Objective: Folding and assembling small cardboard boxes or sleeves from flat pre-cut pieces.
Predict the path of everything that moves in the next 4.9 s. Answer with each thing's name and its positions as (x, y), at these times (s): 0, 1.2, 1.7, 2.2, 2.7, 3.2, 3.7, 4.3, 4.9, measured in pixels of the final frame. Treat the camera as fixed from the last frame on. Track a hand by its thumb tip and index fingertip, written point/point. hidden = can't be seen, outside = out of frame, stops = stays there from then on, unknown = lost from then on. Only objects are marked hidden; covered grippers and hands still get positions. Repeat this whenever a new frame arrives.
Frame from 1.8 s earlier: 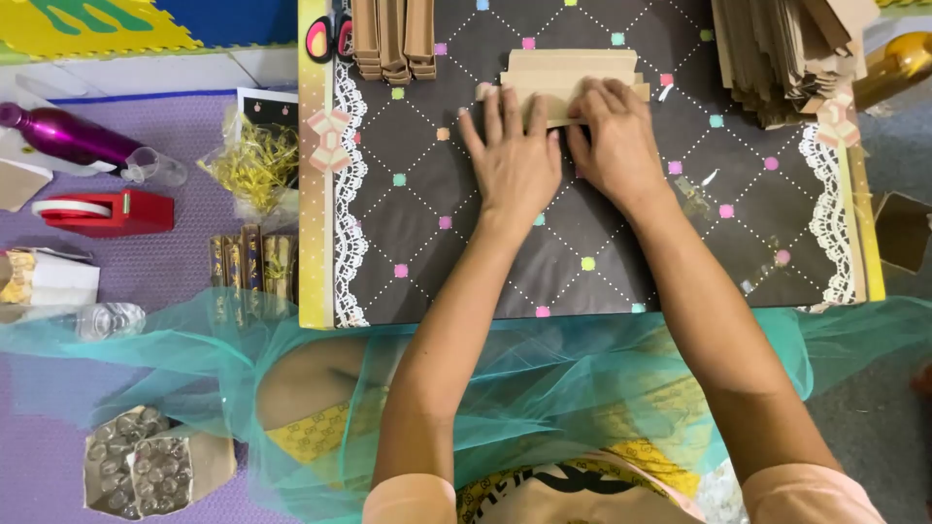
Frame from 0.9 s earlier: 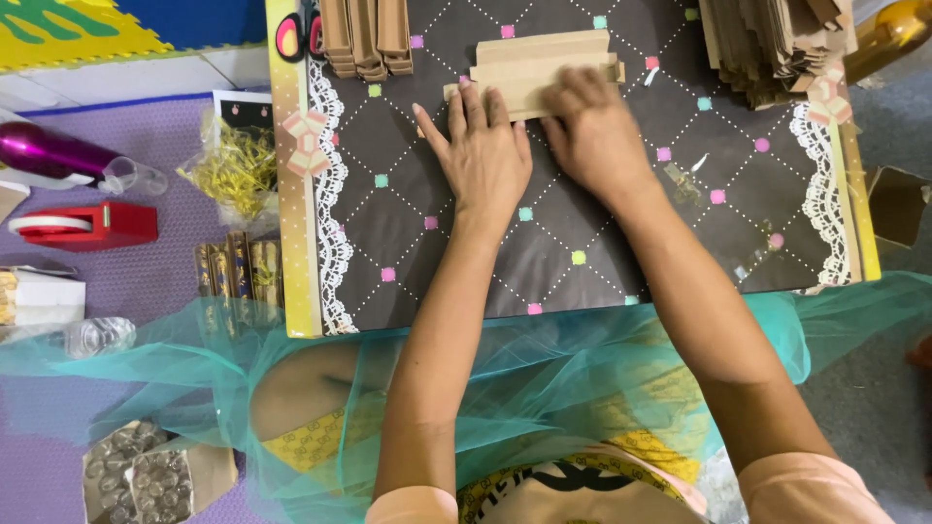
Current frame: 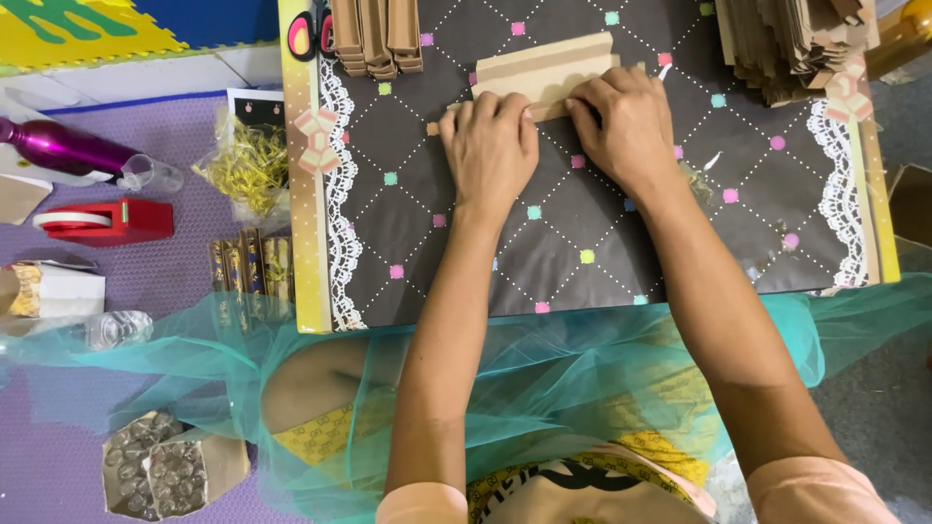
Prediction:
brown cardboard box piece: (548, 80) (549, 81) (547, 90) (549, 102) (552, 107) (549, 118) (553, 109) (543, 106) (544, 105)
left hand: (524, 117)/(524, 108) (542, 112)/(529, 108) (521, 124)/(536, 106) (521, 132)/(536, 112) (510, 125)/(506, 66) (528, 121)/(533, 103) (551, 128)/(533, 85) (539, 125)/(523, 79) (529, 117)/(531, 115)
right hand: (572, 100)/(581, 102) (556, 104)/(580, 110) (570, 104)/(572, 105) (563, 118)/(556, 112) (599, 106)/(599, 59) (564, 110)/(552, 100) (565, 118)/(554, 98) (553, 127)/(541, 98) (568, 106)/(573, 107)

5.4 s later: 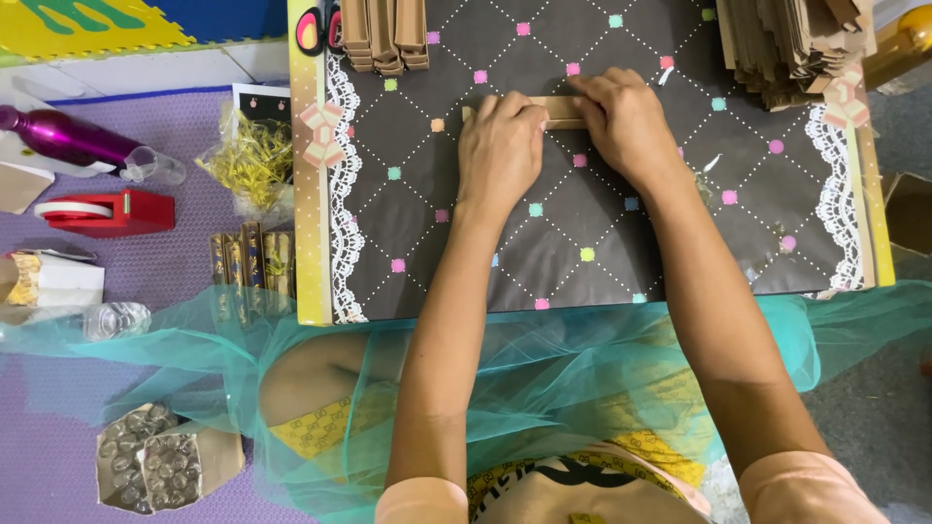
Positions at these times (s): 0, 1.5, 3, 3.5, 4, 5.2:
brown cardboard box piece: (558, 112) (558, 114) (569, 168) (568, 173) (568, 181) (568, 183)
left hand: (536, 124)/(540, 125) (536, 129)/(545, 104) (564, 156)/(563, 94) (570, 156)/(557, 102) (574, 159)/(564, 105) (572, 160)/(565, 102)
right hand: (583, 99)/(570, 78) (577, 122)/(580, 113) (582, 130)/(568, 101) (589, 123)/(575, 98) (562, 112)/(574, 111) (582, 110)/(572, 111)

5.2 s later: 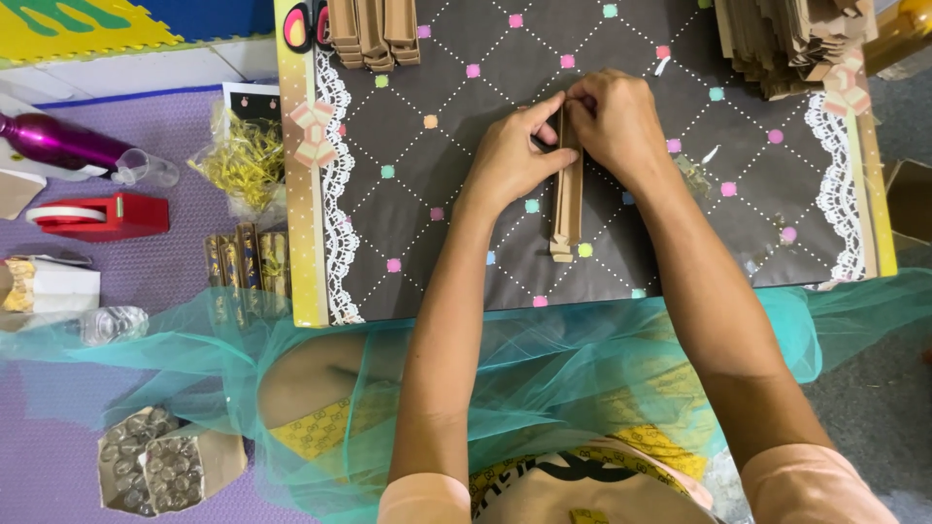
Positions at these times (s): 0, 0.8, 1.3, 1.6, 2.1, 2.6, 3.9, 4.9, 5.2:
brown cardboard box piece: (568, 179) (570, 179) (573, 174) (597, 164) (577, 108) (580, 103) (573, 168) (572, 178) (572, 179)
left hand: (572, 156)/(564, 96) (573, 154)/(563, 93) (543, 140)/(555, 92) (542, 133)/(543, 98) (547, 137)/(545, 112) (576, 152)/(566, 103) (561, 162)/(569, 101) (563, 168)/(565, 105) (564, 168)/(557, 105)
right hand: (582, 104)/(571, 105) (581, 106)/(566, 100) (562, 109)/(563, 84) (567, 130)/(561, 92) (569, 123)/(565, 120) (583, 97)/(594, 86) (567, 126)/(566, 98) (580, 116)/(570, 115) (575, 115)/(565, 115)

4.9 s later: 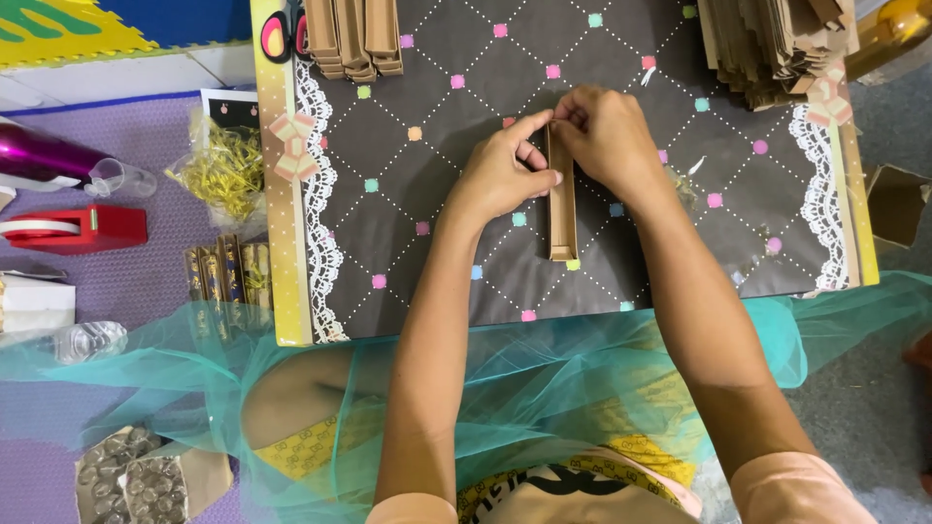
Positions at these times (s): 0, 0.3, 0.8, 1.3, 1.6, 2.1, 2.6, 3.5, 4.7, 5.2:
brown cardboard box piece: (561, 189) (561, 189) (561, 189) (562, 186) (562, 184) (567, 184) (565, 176) (545, 123) (548, 127) (522, 93)
left hand: (552, 180)/(553, 115) (552, 179)/(545, 115) (551, 180)/(544, 115) (551, 176)/(539, 111) (552, 173)/(539, 110) (554, 170)/(539, 108) (527, 149)/(529, 105) (508, 138)/(515, 126) (526, 135)/(533, 133) (533, 137)/(546, 114)
right hand: (568, 126)/(558, 125) (563, 126)/(553, 125) (564, 124)/(551, 123) (558, 120)/(547, 112) (558, 119)/(546, 113) (560, 119)/(549, 112) (550, 115)/(541, 100) (566, 137)/(568, 126) (572, 141)/(567, 131) (572, 160)/(565, 147)

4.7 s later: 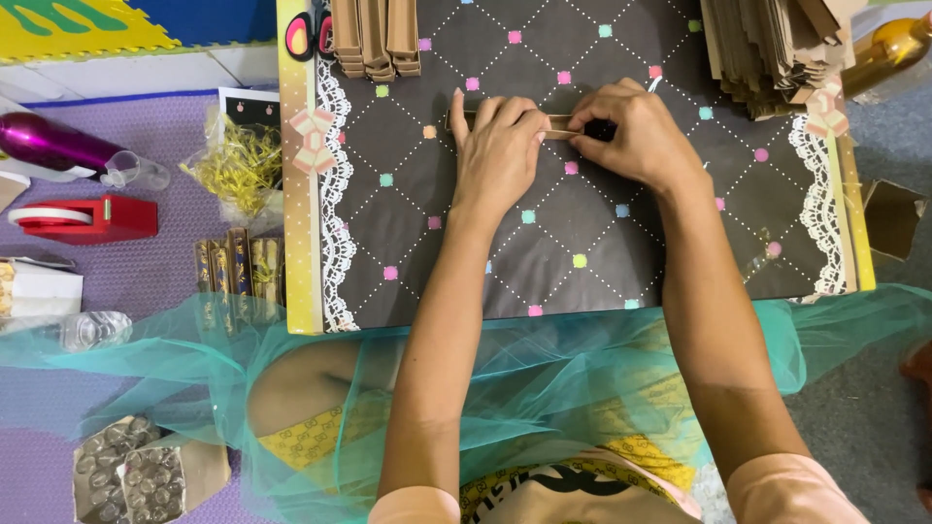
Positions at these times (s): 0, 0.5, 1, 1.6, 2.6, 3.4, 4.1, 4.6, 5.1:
brown cardboard box piece: (556, 127) (533, 94) (581, 87) (557, 123) (528, 120) (580, 81) (560, 122) (555, 122) (534, 125)
left hand: (535, 134)/(542, 132) (542, 137)/(555, 115) (554, 145)/(549, 133) (537, 135)/(541, 138) (545, 140)/(556, 137) (550, 147)/(552, 126) (536, 137)/(542, 138) (545, 138)/(549, 132) (538, 142)/(542, 138)
right hand: (579, 142)/(574, 131) (578, 160)/(572, 147) (573, 148)/(564, 128) (558, 136)/(568, 125) (558, 144)/(570, 138) (580, 150)/(568, 124) (573, 130)/(577, 124) (559, 135)/(565, 126) (554, 142)/(571, 133)

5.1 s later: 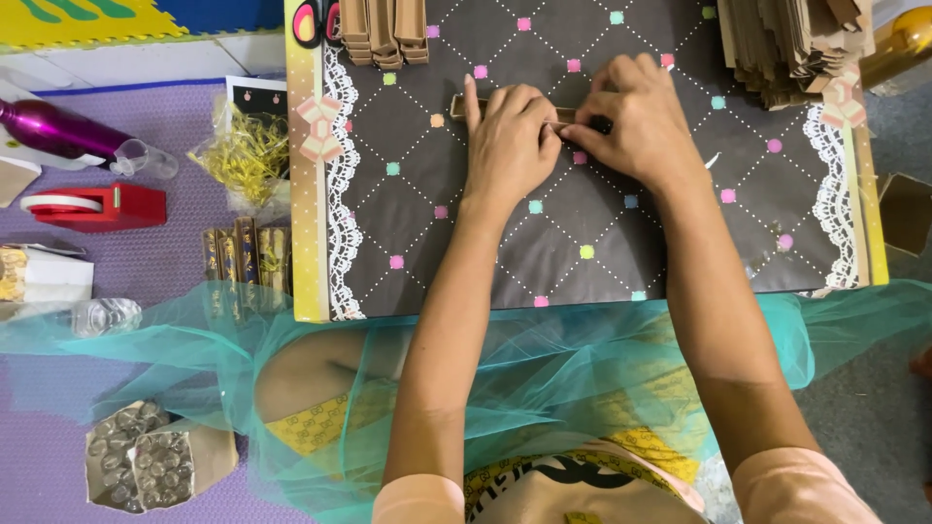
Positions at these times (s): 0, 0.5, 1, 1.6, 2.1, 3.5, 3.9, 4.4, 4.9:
brown cardboard box piece: (542, 114) (538, 75) (588, 68) (563, 111) (566, 110) (589, 60) (582, 110) (569, 115) (568, 114)
right hand: (561, 131)/(579, 122) (568, 147)/(572, 131) (581, 130)/(567, 105) (574, 124)/(579, 113) (588, 119)/(591, 112) (593, 120)/(579, 119) (584, 122)/(589, 112) (576, 129)/(579, 117) (576, 125)/(581, 118)

